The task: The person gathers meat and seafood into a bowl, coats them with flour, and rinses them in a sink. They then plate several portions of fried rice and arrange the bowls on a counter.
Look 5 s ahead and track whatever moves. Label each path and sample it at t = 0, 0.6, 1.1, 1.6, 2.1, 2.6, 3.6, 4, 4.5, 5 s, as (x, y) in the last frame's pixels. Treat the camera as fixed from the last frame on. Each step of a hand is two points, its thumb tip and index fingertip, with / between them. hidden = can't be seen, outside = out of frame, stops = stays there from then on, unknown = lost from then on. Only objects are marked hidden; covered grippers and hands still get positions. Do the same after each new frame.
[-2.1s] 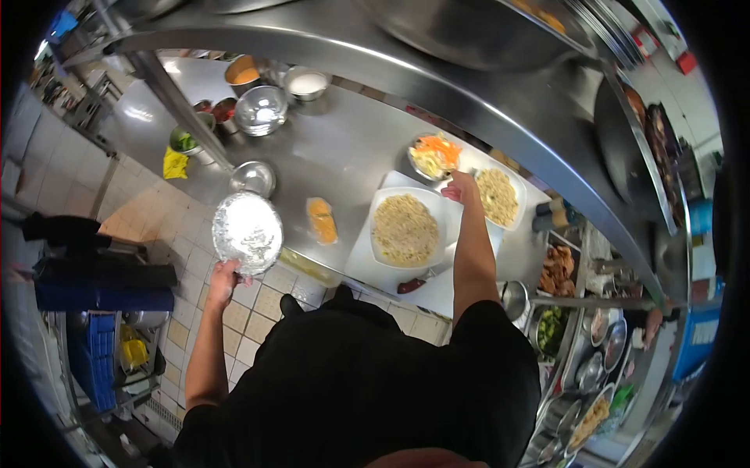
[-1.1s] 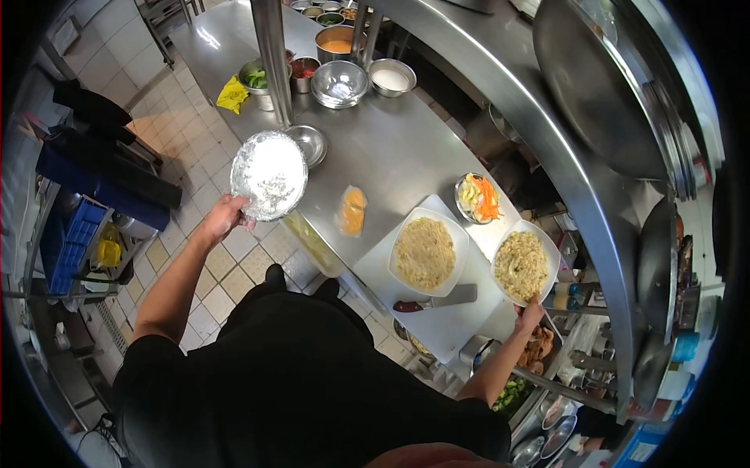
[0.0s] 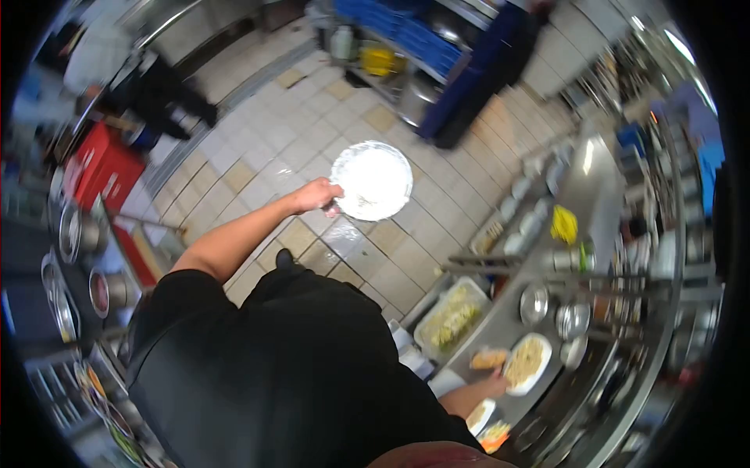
flour-dusted shallow metal bowl: (371, 180) (164, 138) (109, 151) (73, 171) (53, 213) (47, 212) (52, 210) (53, 211) (51, 209) (78, 245)
bunch of squid tentacles: hidden (54, 224) (64, 219) (49, 219) hidden (39, 198) (50, 201) (52, 200) (48, 202) (76, 236)
left hand: (344, 193)/(342, 206) (155, 159)/(165, 168) (72, 221)/(65, 236) (43, 225)/(40, 228) unknown
right hand: (505, 367)/(503, 380) (176, 135)/(181, 125) (116, 138)/(116, 135) (76, 156)/(77, 155) (54, 199)/(55, 198) (49, 200)/(47, 200) (52, 199)/(51, 200) (52, 199)/(51, 200) (50, 202)/(48, 203) (74, 235)/(71, 238)

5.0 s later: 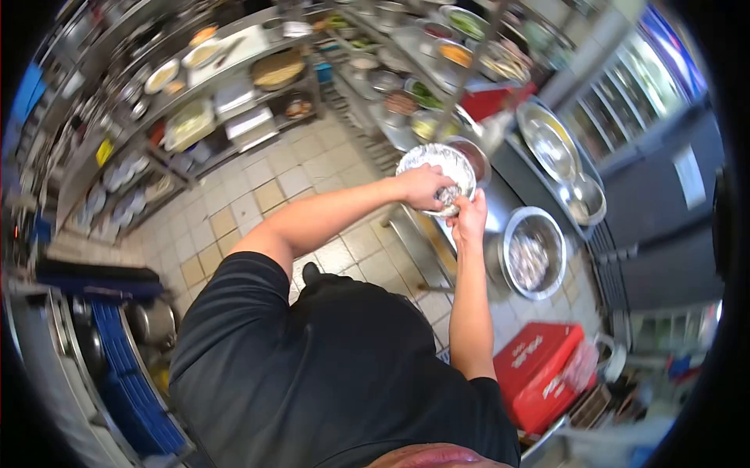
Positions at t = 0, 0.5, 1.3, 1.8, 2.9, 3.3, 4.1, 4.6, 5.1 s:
flour-dusted shallow metal bowl: (436, 178) (270, 125) (263, 108) (260, 102) (244, 110) stops
bunch of squid tentacles: (445, 193) (271, 128) (242, 95) (233, 84) (233, 84) (236, 93) (240, 101) (234, 108) (234, 108)
left hand: (437, 210)/(450, 186) (269, 144)/(278, 125) (235, 95)/(235, 94) (236, 98)/(236, 96) (229, 102)/(232, 97) (243, 101)/(246, 98) (247, 103)/(251, 100) (227, 102)/(229, 97) (225, 102)/(227, 96)
right hand: (455, 197)/(461, 192) (284, 131)/(287, 125) (236, 83)/(237, 80) (259, 108)/(261, 106) (248, 114)/(250, 113) stops

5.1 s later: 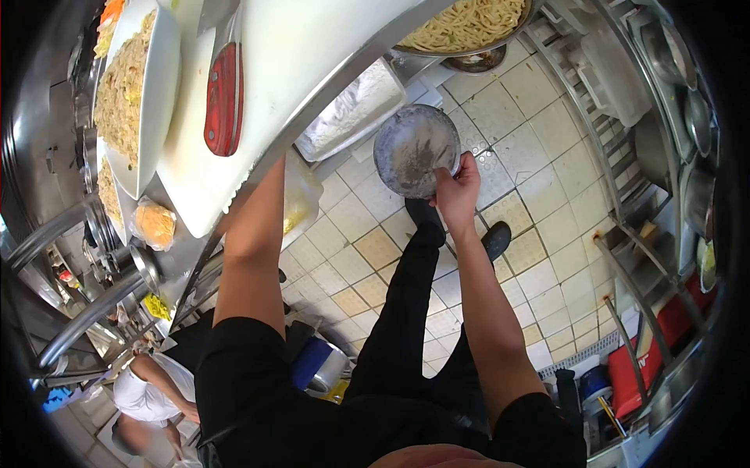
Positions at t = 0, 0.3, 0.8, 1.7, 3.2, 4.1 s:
flour-dusted shallow metal bowl: (416, 151) (417, 153) (412, 152) (437, 156) (408, 160) (400, 160)
bunch of squid tentacles: (345, 113) (353, 99) (364, 100) (358, 98) (358, 98) (353, 113)
left hand: (306, 103)/(302, 83) (337, 88)/(335, 68) (362, 93)/(367, 74) (313, 103)/(301, 76) (334, 98)/(319, 72) (319, 110)/(307, 97)
right hand: (440, 168)/(452, 172) (440, 170)/(452, 173) (437, 167)/(451, 171) (457, 173)/(468, 176) (432, 174)/(440, 174) (425, 174)/(436, 175)

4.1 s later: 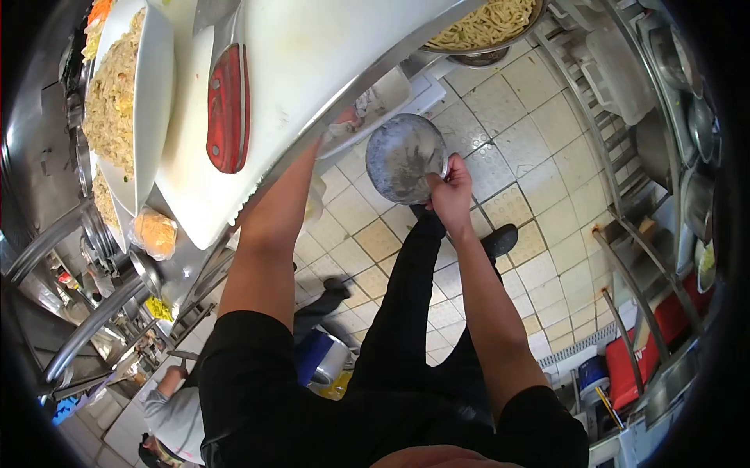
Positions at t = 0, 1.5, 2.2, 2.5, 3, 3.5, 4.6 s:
flour-dusted shallow metal bowl: (407, 159) (408, 212) (412, 214) (413, 213) (428, 206) (444, 186) (435, 180)
bunch of squid tentacles: (359, 111) (348, 407) (394, 371) (394, 388) (427, 278) (488, 282) (450, 202)
left hand: (320, 105)/(307, 92) (360, 310)/(362, 292) (386, 290)/(386, 268) (379, 292)/(379, 266) (407, 243)/(404, 219) (434, 254)/(436, 233) (425, 191)/(427, 174)
right hand: (431, 173)/(443, 175) (435, 216)/(440, 213) (441, 222)/(445, 217) (440, 220)/(444, 216) (457, 219)/(465, 215) (468, 198)/(476, 194) (463, 197)/(470, 190)

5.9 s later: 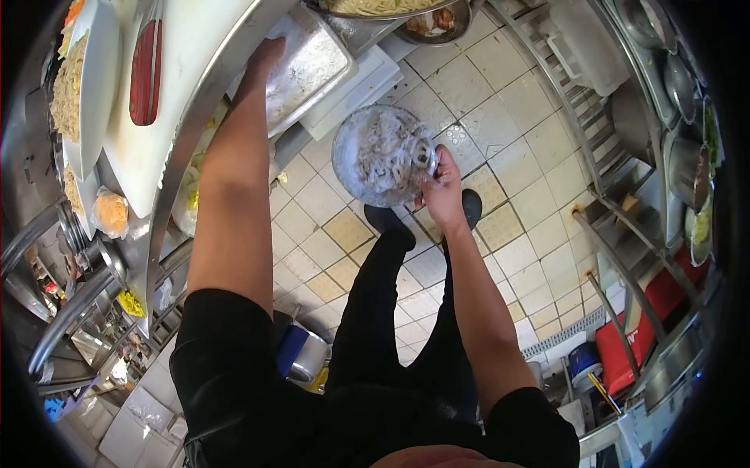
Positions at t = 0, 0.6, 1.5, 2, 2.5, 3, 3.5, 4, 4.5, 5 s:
flour-dusted shallow metal bowl: (383, 156) (301, 280) (152, 381) (140, 361) (135, 352) (138, 345) (147, 345) (148, 347) (148, 347) hidden
bunch of squid tentacles: (390, 152) (307, 265) (151, 378) (138, 360) (135, 352) (138, 345) (147, 345) (148, 347) (148, 347) hidden
rectangular tub of flour: (299, 68) (292, 96) (292, 96) hidden hidden hidden hidden hidden hidden hidden
left hand: (295, 39)/(272, 29) (298, 258)/(282, 233) (158, 386)/(153, 380) (136, 363)/(135, 361) (134, 357)/(134, 355) (187, 372)/(187, 371) (195, 381)/(196, 382) (190, 371)/(190, 371) (147, 351)/(148, 350) (127, 350)/(128, 350)
right hand: (417, 172)/(423, 163) (341, 268)/(335, 262) (150, 377)/(144, 372) (134, 358)/(132, 354) (133, 349)/(131, 346) (137, 343)/(135, 341) (146, 345)/(145, 342) (141, 347)/(143, 342) (128, 373)/(129, 368) (167, 420)/(163, 414)

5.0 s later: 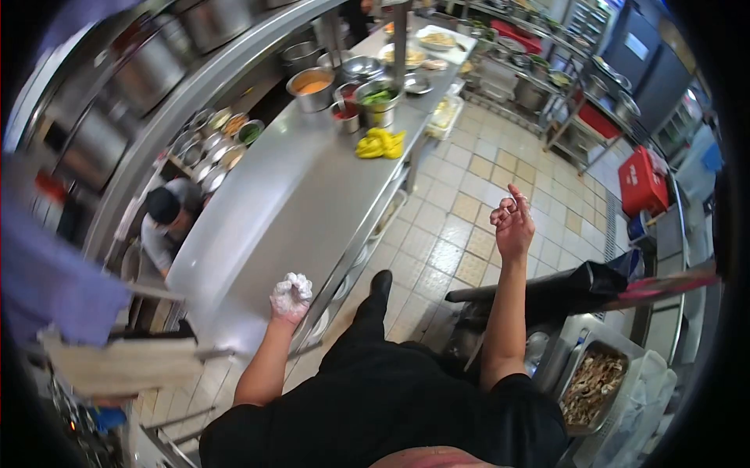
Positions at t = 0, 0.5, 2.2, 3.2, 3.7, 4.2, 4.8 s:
left hand: (288, 285)/(292, 285) (486, 114)/(487, 116) (682, 223)/(683, 225) (674, 235)/(673, 235) (664, 236)/(663, 238) (690, 249)/(689, 250) (708, 240)/(707, 237)
right hand: (524, 201)/(510, 189) (589, 239)/(583, 236) (669, 283)/(667, 284) (672, 250)/(670, 253) (684, 246)/(682, 248) (655, 239)/(653, 243) (620, 62)/(621, 64)

